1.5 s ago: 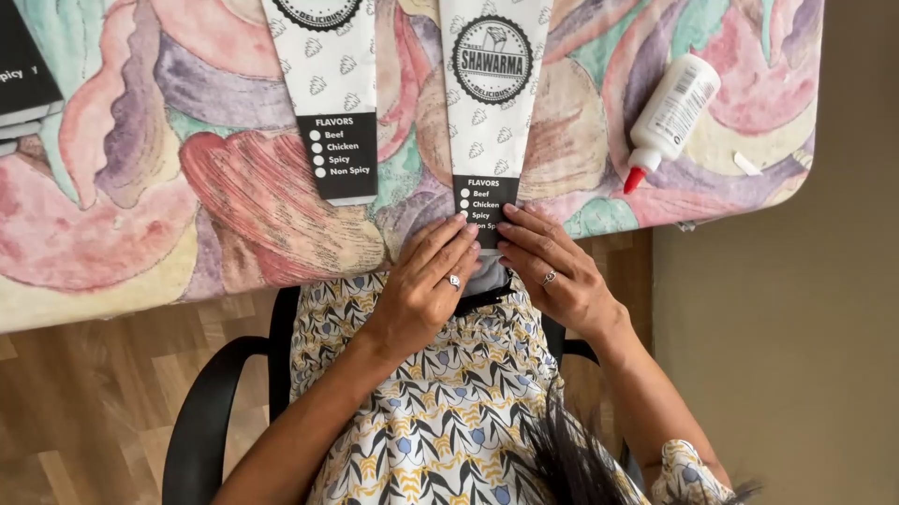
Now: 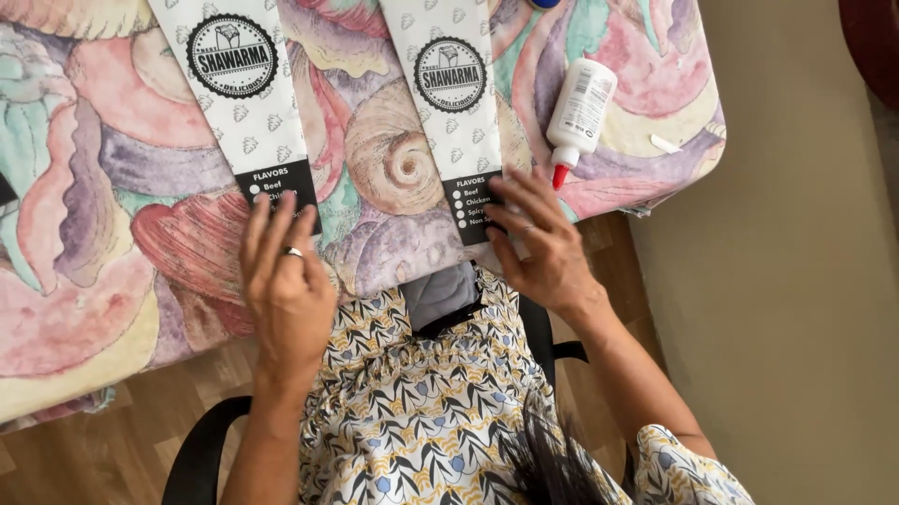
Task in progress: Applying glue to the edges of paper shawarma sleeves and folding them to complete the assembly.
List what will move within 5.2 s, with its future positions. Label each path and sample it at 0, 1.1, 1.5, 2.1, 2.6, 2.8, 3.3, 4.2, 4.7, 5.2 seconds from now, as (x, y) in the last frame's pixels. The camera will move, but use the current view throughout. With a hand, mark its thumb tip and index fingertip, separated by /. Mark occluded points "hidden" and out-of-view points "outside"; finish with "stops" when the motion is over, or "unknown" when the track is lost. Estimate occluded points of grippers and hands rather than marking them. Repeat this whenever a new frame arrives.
white glue bottle with red tip: (580, 112) hidden hidden outside stops
blue bottle cap: (544, 3) (544, 3) (544, 3) outside outside outside outside hidden hidden hidden
paper shawarma sleeve: (457, 105) (450, 122) (449, 103) (523, 90) (515, 94) (515, 94) (515, 94) (515, 94) (518, 95) (561, 63)
paper shawarma sleeve: (242, 87) (303, 142) (327, 136) (451, 103) (440, 104) (440, 104) (440, 104) (440, 104) (446, 104) (471, 89)
left hand: (306, 237)/(310, 212) (374, 274)/(374, 260) (390, 267)/(394, 247) (476, 235)/(482, 221) (483, 236)/(485, 216) (480, 238)/(478, 219) (483, 237)/(480, 218) (485, 230)/(484, 210) (487, 231)/(487, 218) (508, 220)/(510, 199)

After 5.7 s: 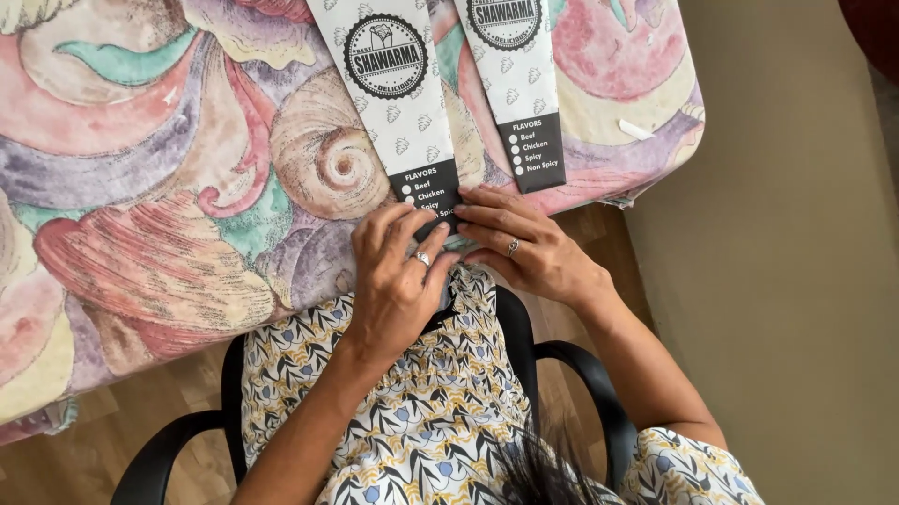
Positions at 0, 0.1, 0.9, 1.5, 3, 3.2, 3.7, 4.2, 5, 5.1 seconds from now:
paper shawarma sleeve: (398, 91) (396, 92) (405, 106) (440, 82) (454, 78) (461, 83) stops
paper shawarma sleeve: hidden hidden hidden hidden hidden hidden (296, 129) (294, 138) (381, 108) (378, 107)
paper shawarma sleeve: hidden hidden hidden hidden hidden hidden (75, 159) (127, 191) stops
paper shawarma sleeve: hidden hidden hidden hidden hidden hidden (211, 121) (215, 131) (206, 147) (206, 147)
left hand: (452, 252)/(441, 233) (444, 255)/(436, 236) (433, 250)/(438, 236) (463, 227)/(466, 201) unknown
right hand: (458, 248)/(459, 230) (456, 250)/(458, 232) (475, 229)/(471, 229) (595, 157)/(610, 123) (494, 220)/(482, 181) (493, 218)/(486, 173) (359, 267)/(342, 229) (393, 267)/(364, 246) (426, 257)/(427, 249) (428, 252)/(430, 249)

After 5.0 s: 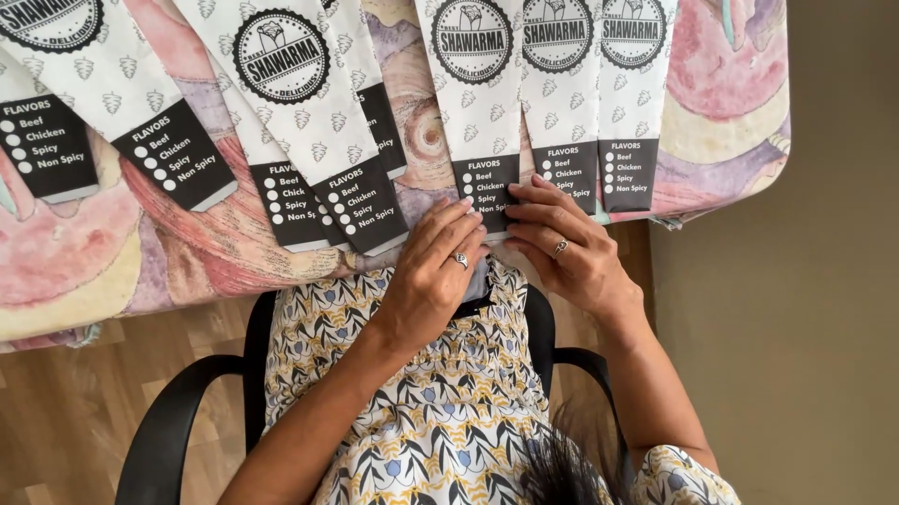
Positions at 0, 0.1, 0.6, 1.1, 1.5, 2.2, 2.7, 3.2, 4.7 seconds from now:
paper shawarma sleeve: (478, 84) (475, 83) (480, 87) (494, 76) stops
paper shawarma sleeve: (357, 63) (357, 63) (357, 63) (357, 63) (357, 63) (377, 65) (407, 79) (408, 85) (418, 81)
paper shawarma sleeve: (301, 93) (301, 93) (301, 93) (301, 93) (301, 93) (208, 84) (190, 96) stops
left hand: (485, 254)/(484, 237) (486, 251)/(484, 238) (476, 233)/(489, 223) (490, 232)/(506, 208) (467, 207)/(489, 179) (305, 150)/(269, 90) (437, 253)/(432, 231) (434, 239)/(428, 232) (348, 215)/(358, 195)
right hand: (499, 240)/(502, 232) (502, 236)/(505, 233) (516, 224)/(515, 223) (572, 210)/(572, 187) (552, 210)/(544, 189) (432, 248)/(420, 200) (447, 241)/(445, 221) (448, 227)/(451, 226) (430, 226)/(417, 213)

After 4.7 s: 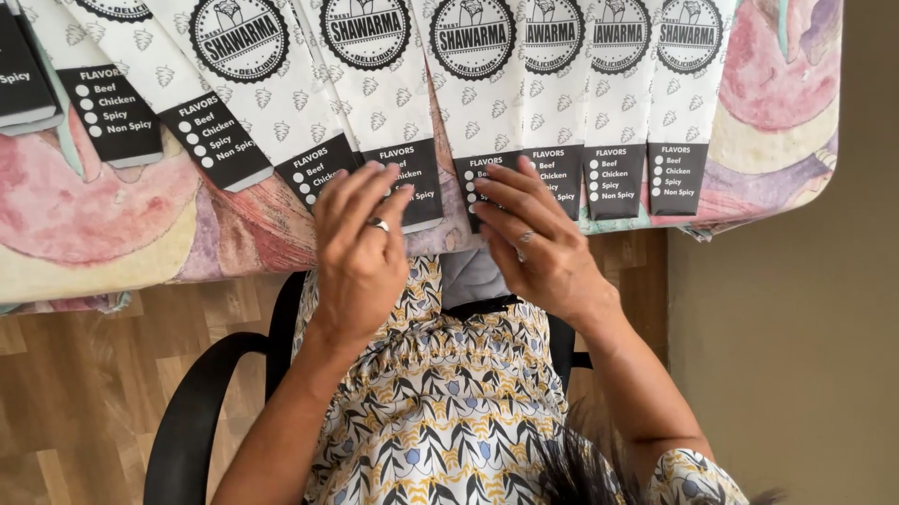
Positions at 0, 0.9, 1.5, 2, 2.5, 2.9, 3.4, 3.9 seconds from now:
paper shawarma sleeve: (379, 77) (395, 89) (404, 90) (402, 91) (395, 91) (394, 100) stops
paper shawarma sleeve: (267, 77) (267, 77) (267, 77) (267, 77) (193, 72) (143, 87) stops
left hand: (396, 209)/(408, 190) (374, 233)/(391, 220) (430, 248)/(426, 236) (418, 231)/(421, 221) (327, 205)/(327, 185) (321, 217)/(325, 201) (370, 255)/(361, 241) (365, 238)/(360, 235)
right hand: (481, 225)/(470, 211) (434, 234)/(425, 215) (444, 239)/(448, 232) (450, 223)/(446, 223) (450, 227)/(434, 219) (362, 238)/(353, 210) (369, 254)/(372, 238) (374, 238)/(378, 237)

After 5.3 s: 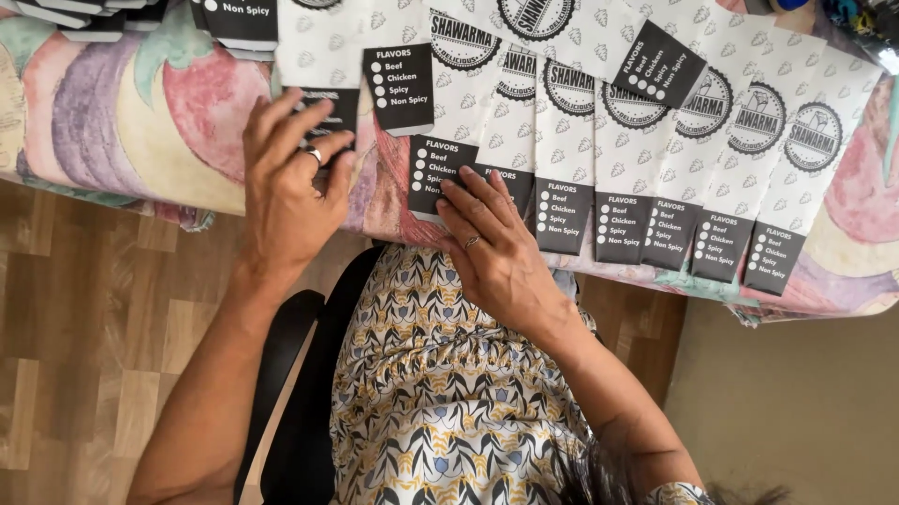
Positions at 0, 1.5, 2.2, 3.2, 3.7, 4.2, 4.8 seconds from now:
paper shawarma sleeve: (457, 79) (446, 96) (436, 93) (393, 68) stops
paper shawarma sleeve: (590, 28) (590, 28) (590, 28) (582, 1) hidden hidden hidden
paper shawarma sleeve: (396, 31) (396, 31) (396, 31) (396, 31) (396, 31) (396, 31) (376, 40)
paper shawarma sleeve: (320, 42) (309, 53) (309, 53) (309, 53) (309, 53) (309, 53) (257, 46)
paper shawarma sleeve: (242, 14) (242, 14) (242, 14) outside (187, 30) stops
left hand: (348, 148)/(344, 133) (428, 226)/(423, 221) (416, 220)/(422, 212) outside unknown
right hand: (443, 238)/(436, 203) (441, 229)/(447, 229) (458, 224)/(448, 215) outside unknown

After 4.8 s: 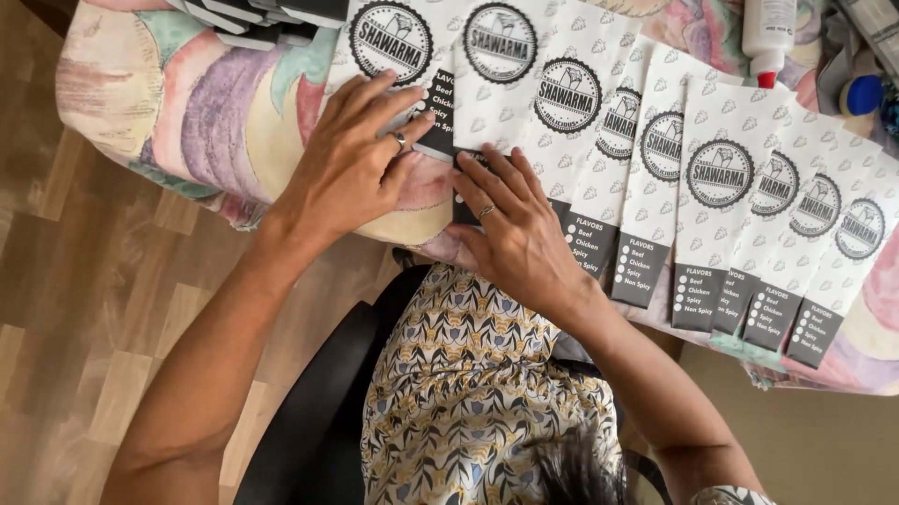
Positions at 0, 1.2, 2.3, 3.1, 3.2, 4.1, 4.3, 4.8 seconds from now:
paper shawarma sleeve: (494, 84) (495, 104) (501, 108) stops
paper shawarma sleeve: (382, 73) (376, 91) (376, 91) (376, 91) (376, 91) (392, 69) (388, 68) (383, 75)
paper shawarma sleeve: (441, 77) (441, 77) (446, 108) stops
left hand: (415, 154)/(429, 115) (462, 234)/(463, 229) (420, 242)/(425, 201) (406, 207)/(404, 206) (396, 205)/(404, 205) (363, 169)/(358, 154) (349, 205)/(347, 176) (350, 189)/(343, 186)
right hand: (445, 227)/(452, 171) (477, 240)/(487, 242) (487, 234)/(462, 212) (427, 221)/(434, 225) (432, 222)/(435, 220) (407, 220)/(398, 206) (352, 217)/(368, 193) (359, 202)/(367, 203)

